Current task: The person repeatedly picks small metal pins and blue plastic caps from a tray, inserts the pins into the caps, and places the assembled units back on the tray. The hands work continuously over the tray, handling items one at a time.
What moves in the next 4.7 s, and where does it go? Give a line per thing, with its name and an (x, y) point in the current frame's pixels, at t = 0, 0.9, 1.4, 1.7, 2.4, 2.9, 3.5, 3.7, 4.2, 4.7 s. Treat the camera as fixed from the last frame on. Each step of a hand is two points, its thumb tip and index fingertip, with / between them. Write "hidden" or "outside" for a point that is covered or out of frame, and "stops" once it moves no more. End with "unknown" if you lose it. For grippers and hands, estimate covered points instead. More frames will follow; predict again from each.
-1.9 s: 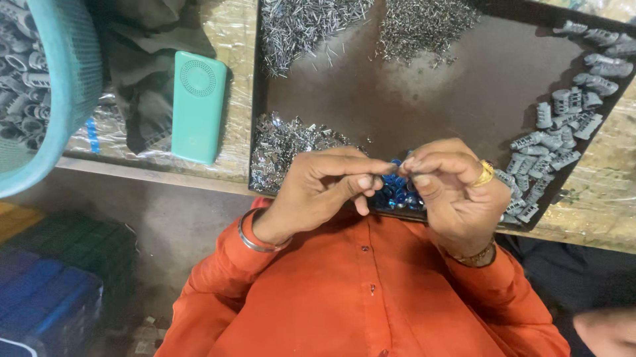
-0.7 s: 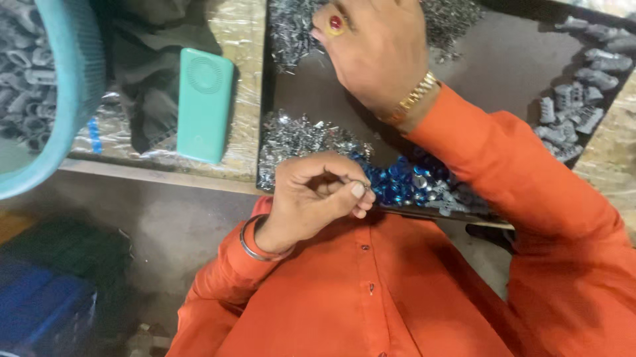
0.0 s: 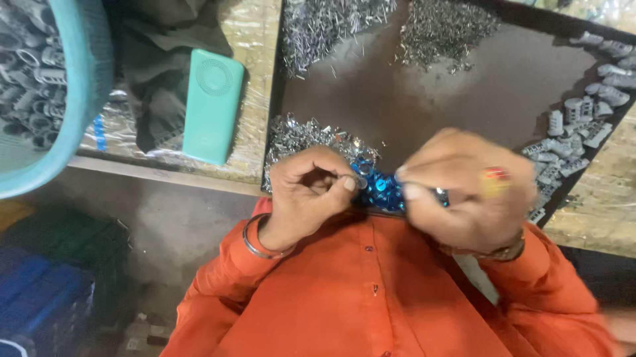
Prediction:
gray slotted lock cylinder: (586, 40) (586, 40) (586, 40) (586, 40) (476, 111) (410, 154) (422, 209) (416, 215) (425, 181) (396, 180)
small metal plate: (358, 180) (391, 184) (394, 186) (394, 196) (398, 203) (412, 196) (402, 210) (401, 211) hidden hidden
left hand: (353, 178)/(351, 179) (381, 179)/(381, 177) (387, 189)/(384, 187) (387, 201)/(380, 200) (392, 205)/(387, 203) (400, 204)/(394, 202) (397, 215)/(387, 212) (399, 217)/(388, 215) (408, 194)/(414, 176) (391, 185)/(400, 170)
right hand: (387, 173)/(387, 166) (414, 186)/(421, 175) (402, 190)/(412, 187) (394, 204)/(411, 193) (568, 93)/(586, 72) (450, 162)/(438, 144) (434, 215)/(422, 205) (423, 212)/(412, 203) (412, 181)/(418, 184) (440, 177)/(442, 164)

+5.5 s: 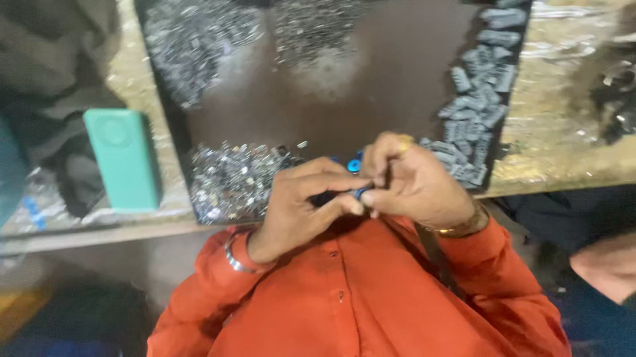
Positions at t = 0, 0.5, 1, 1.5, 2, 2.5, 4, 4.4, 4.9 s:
gray slotted lock cylinder: (350, 193) hidden hidden hidden (424, 178) hidden (524, 63) stops
blue round cap: (362, 191) (318, 212) (361, 201) (387, 215) (423, 201) hidden hidden hidden hidden
small metal plate: hidden hidden hidden hidden hidden hidden hidden (306, 183) (329, 187)
black-headed keys on ring: hidden (622, 138) (533, 192) (434, 252) (420, 227) hidden hidden hidden hidden
left hand: (357, 199)/(359, 179) (321, 214)/(327, 198) (362, 207)/(365, 185) (392, 224)/(398, 198) (426, 211)/(427, 188) (372, 256)/(365, 242) (280, 185)/(274, 179) (301, 187)/(309, 168) (321, 184)/(329, 184)
right hand: (370, 199)/(381, 180) (598, 105)/(614, 111) (567, 173)/(580, 159) (418, 232)/(415, 206) (444, 197)/(463, 199) (372, 87)/(375, 50) (357, 76)/(364, 71) (347, 145)/(349, 141) (345, 179)/(344, 177)

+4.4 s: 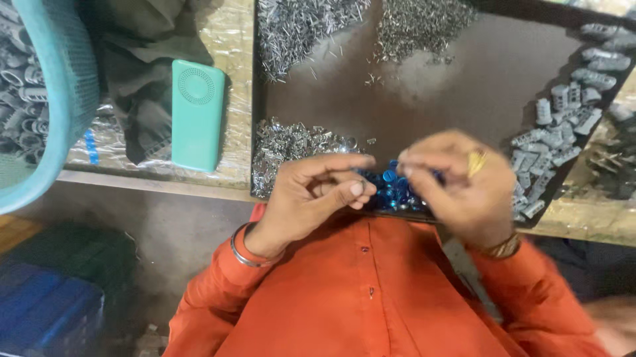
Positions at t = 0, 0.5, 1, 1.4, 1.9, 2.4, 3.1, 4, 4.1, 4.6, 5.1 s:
gray slotted lock cylinder: hidden hidden hidden hidden hidden hidden (403, 191) (405, 178) (390, 186) (391, 177) (402, 217)
blue round cap: hidden hidden hidden hidden hidden hidden hidden hidden hidden (425, 183) (413, 222)
small metal plate: (364, 180) (386, 190) (357, 182) (344, 166) (363, 176) (372, 194) (391, 195) hidden hidden hidden hidden
left hand: (358, 184)/(368, 166) (381, 185)/(385, 187) (349, 185)/(349, 183) (337, 169)/(334, 165) (357, 174)/(357, 173) (361, 196)/(354, 195) (386, 200)/(380, 196) (398, 186)/(400, 174) (384, 186)/(388, 166) (388, 182)/(396, 167) (401, 228)/(412, 211)
right hand: (415, 153)/(421, 149) (400, 184)/(402, 183) (323, 48)/(319, 33) (343, 75)/(334, 67) (378, 182)/(386, 175) (401, 190)/(414, 165) (412, 197)/(418, 177) (392, 174)/(398, 182) (401, 165)/(403, 167) (430, 186)/(434, 164) (500, 184)/(513, 177)

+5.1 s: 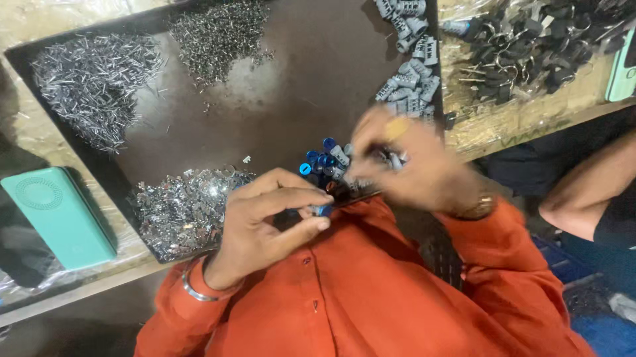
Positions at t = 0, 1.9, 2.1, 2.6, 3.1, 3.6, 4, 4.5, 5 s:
small metal plate: hidden hidden hidden (237, 199) (264, 209) (268, 196) (259, 205) (231, 199) (229, 193)
thin metal pin: hidden hidden hidden hidden hidden hidden hidden (148, 95) (215, 200)
left hand: (317, 221)/(317, 201) (343, 217)/(333, 194) (364, 263)/(351, 249) (239, 201)/(225, 190) (257, 215)/(251, 205) (255, 202)/(266, 199) (256, 209)/(261, 205) (228, 202)/(228, 198) (230, 195)/(224, 194)
right hand: (375, 140)/(384, 128) (456, 14)/(450, 9) (253, 130)/(232, 116) (267, 135)/(256, 132) (179, 130)/(164, 127) (270, 187)/(275, 186) (266, 196)/(250, 197) (179, 97)/(170, 94) (211, 185)/(197, 181)

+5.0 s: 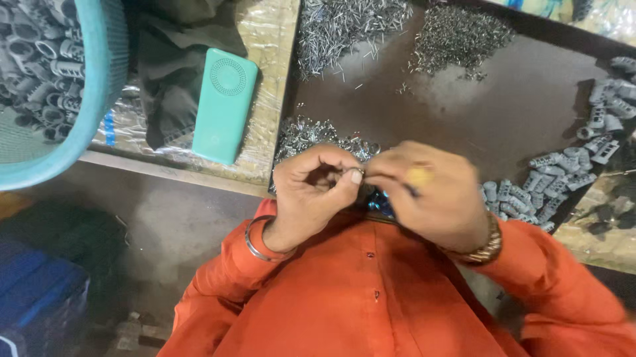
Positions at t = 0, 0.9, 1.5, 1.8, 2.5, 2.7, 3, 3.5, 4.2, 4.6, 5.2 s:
gray slotted lock cylinder: hidden hidden (454, 161) (415, 207) (420, 215) (419, 223) (420, 228) (388, 189) (397, 192) (418, 195) (397, 221)
blue round cap: hidden hidden hidden hidden hidden hidden hidden hidden hidden (434, 204) (405, 225)
small metal plate: (362, 173) (392, 205) (426, 216) (404, 216) (409, 219) hidden hidden hidden hidden hidden hidden
thin metal pin: (365, 176) (394, 202) hidden hidden hidden hidden hidden hidden hidden hidden hidden
left hand: (360, 175)/(357, 171) (382, 206)/(376, 205) (414, 218)/(411, 214) (398, 216)/(393, 212) (402, 221)/(394, 219) (405, 226)/(394, 222) (411, 228)/(400, 224) (385, 192)/(391, 177) (386, 199)/(399, 185) (411, 198)/(423, 183) (401, 227)/(416, 214)
right hand: (367, 161)/(363, 152) (396, 206)/(411, 186) (467, 165)/(469, 147) (422, 215)/(429, 199) (425, 223)/(428, 208) (426, 230)/(425, 217) (420, 231)/(419, 218) (415, 196)/(419, 188) (443, 179)/(443, 165) (441, 212)/(447, 197) (632, 193)/outside

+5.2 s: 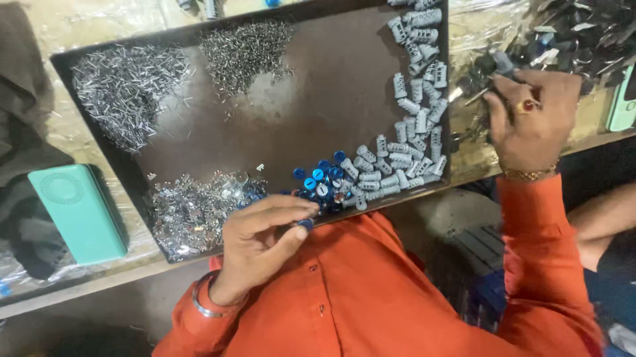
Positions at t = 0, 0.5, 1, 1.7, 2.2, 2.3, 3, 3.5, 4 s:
gray slotted lock cylinder: (296, 225) (362, 217) hidden hidden hidden (395, 178) hidden hidden hidden
blue round cap: (306, 225) (372, 217) (362, 216) (374, 209) (389, 198) (390, 199) hidden hidden hidden
black-headed keys on ring: (477, 84) (458, 227) (375, 228) (398, 212) (401, 221) (404, 223) hidden hidden hidden
left hand: (305, 228)/(309, 210) (375, 223)/(373, 200) (368, 226)/(367, 202) (380, 221)/(377, 199) (388, 213)/(380, 194) (396, 221)/(386, 181) (212, 200)/(199, 198) (216, 201)/(202, 196) (236, 207)/(227, 194)
right hand: (499, 89)/(516, 85) (479, 251)/(482, 239) (376, 213)/(388, 206) (411, 204)/(427, 199) (406, 185)/(414, 187) (415, 185)/(425, 189) (273, 170)/(247, 168) (265, 116)/(248, 102) (290, 106)/(288, 101)

